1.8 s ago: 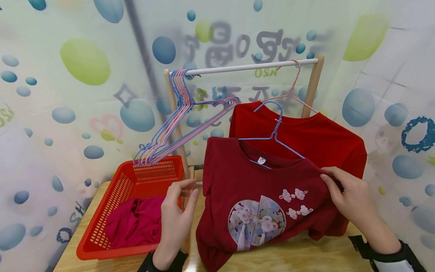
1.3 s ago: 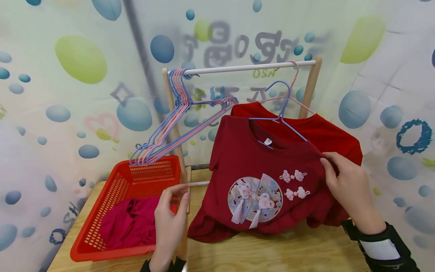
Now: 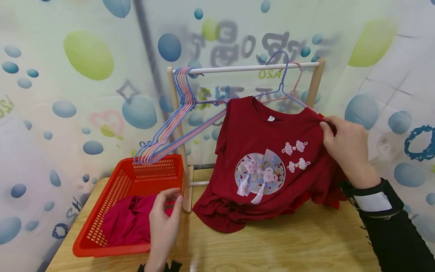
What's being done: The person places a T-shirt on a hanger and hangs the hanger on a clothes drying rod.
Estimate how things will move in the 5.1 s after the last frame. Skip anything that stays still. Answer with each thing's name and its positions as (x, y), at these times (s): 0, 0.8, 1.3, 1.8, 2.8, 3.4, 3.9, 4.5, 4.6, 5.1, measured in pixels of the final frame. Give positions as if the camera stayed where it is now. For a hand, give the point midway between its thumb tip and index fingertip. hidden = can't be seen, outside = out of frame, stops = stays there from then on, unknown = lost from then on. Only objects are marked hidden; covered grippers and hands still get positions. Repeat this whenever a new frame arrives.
blue hanger: (281, 91) (273, 96) (274, 99) (276, 99) (280, 98) stops
left hand: (186, 193) (182, 194) (179, 195) (170, 198) (160, 203) (163, 203) stops
right hand: (328, 122) (321, 123) (319, 128) (316, 126) (221, 124) (177, 134) (168, 130) (174, 122) (175, 120) (176, 113)

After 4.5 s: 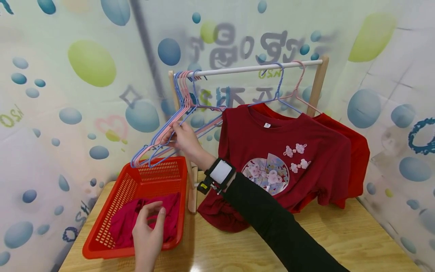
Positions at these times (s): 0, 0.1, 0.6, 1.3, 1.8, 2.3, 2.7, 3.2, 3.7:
blue hanger: (197, 107) (198, 105) (199, 105) (196, 106) (195, 105) (193, 115) (202, 130) (207, 148) (224, 160)
right hand: (176, 124) (176, 123) (177, 115) (177, 119) (176, 119) (178, 136) (189, 156) (198, 182) (224, 195)

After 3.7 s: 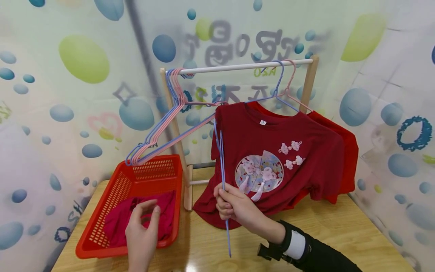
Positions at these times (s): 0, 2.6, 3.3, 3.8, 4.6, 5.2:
blue hanger: (222, 159) (281, 168) (279, 166) (293, 156) (313, 150) (316, 153)
magenta T-shirt: (127, 215) hidden (137, 211) (151, 178) (215, 156) (229, 196)
right hand: (222, 193) (303, 186) (302, 184) (313, 178) (329, 175) (330, 178)

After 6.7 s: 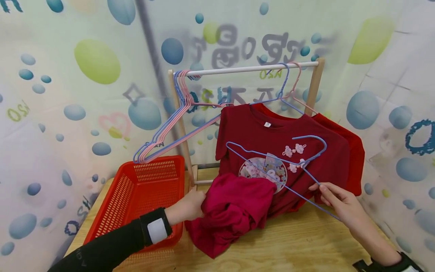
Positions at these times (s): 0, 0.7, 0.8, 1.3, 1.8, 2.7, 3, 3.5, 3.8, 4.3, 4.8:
blue hanger: (302, 165) (315, 162) (316, 163) (318, 168) (320, 172) (307, 175) (306, 173) (287, 172) (282, 172) (277, 168) (264, 167)
magenta T-shirt: hidden (228, 202) (228, 202) (224, 205) (223, 198) (220, 198) (219, 200) (219, 206) (219, 206) stops
right hand: (320, 189) (330, 188) (330, 189) (334, 192) (336, 196) (326, 196) (323, 195) (307, 193) (302, 192) (300, 188) (290, 185)

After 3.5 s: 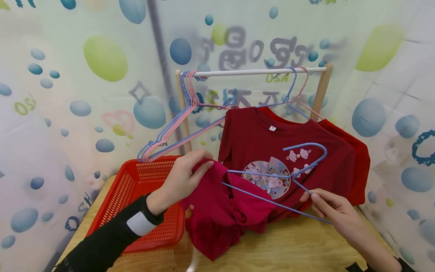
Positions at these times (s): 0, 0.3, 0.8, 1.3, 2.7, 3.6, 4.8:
blue hanger: (292, 177) (287, 176) (281, 172) (269, 171) (244, 164) (224, 149) (204, 142)
magenta T-shirt: (223, 208) (223, 208) (225, 211) (226, 210) (219, 206) (211, 200) (228, 197)
left hand: (218, 163) (219, 167) (221, 177) (225, 177) (225, 171) (209, 161) (193, 156)
right hand: (312, 198) (306, 197) (304, 193) (295, 189) (277, 182) (261, 200) (301, 173)

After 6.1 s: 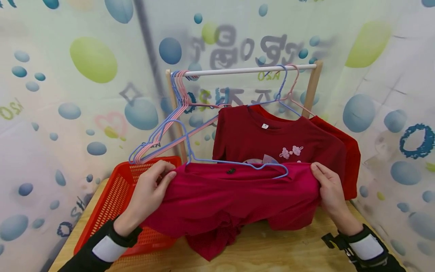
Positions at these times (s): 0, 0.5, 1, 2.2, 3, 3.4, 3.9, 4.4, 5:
blue hanger: (190, 157) (187, 158) (190, 164) (199, 164) (206, 165) (209, 163) (214, 164) (220, 164) (228, 165)
magenta T-shirt: (230, 199) (230, 198) (230, 202) (226, 210) stops
left hand: (181, 173) (178, 173) (179, 176) (188, 177) (195, 178) (198, 175) (201, 175) (206, 175) (213, 174)
right hand: (314, 166) (320, 166) (319, 165) (289, 176) (284, 177) (281, 178) (274, 181) (268, 180) (261, 176)

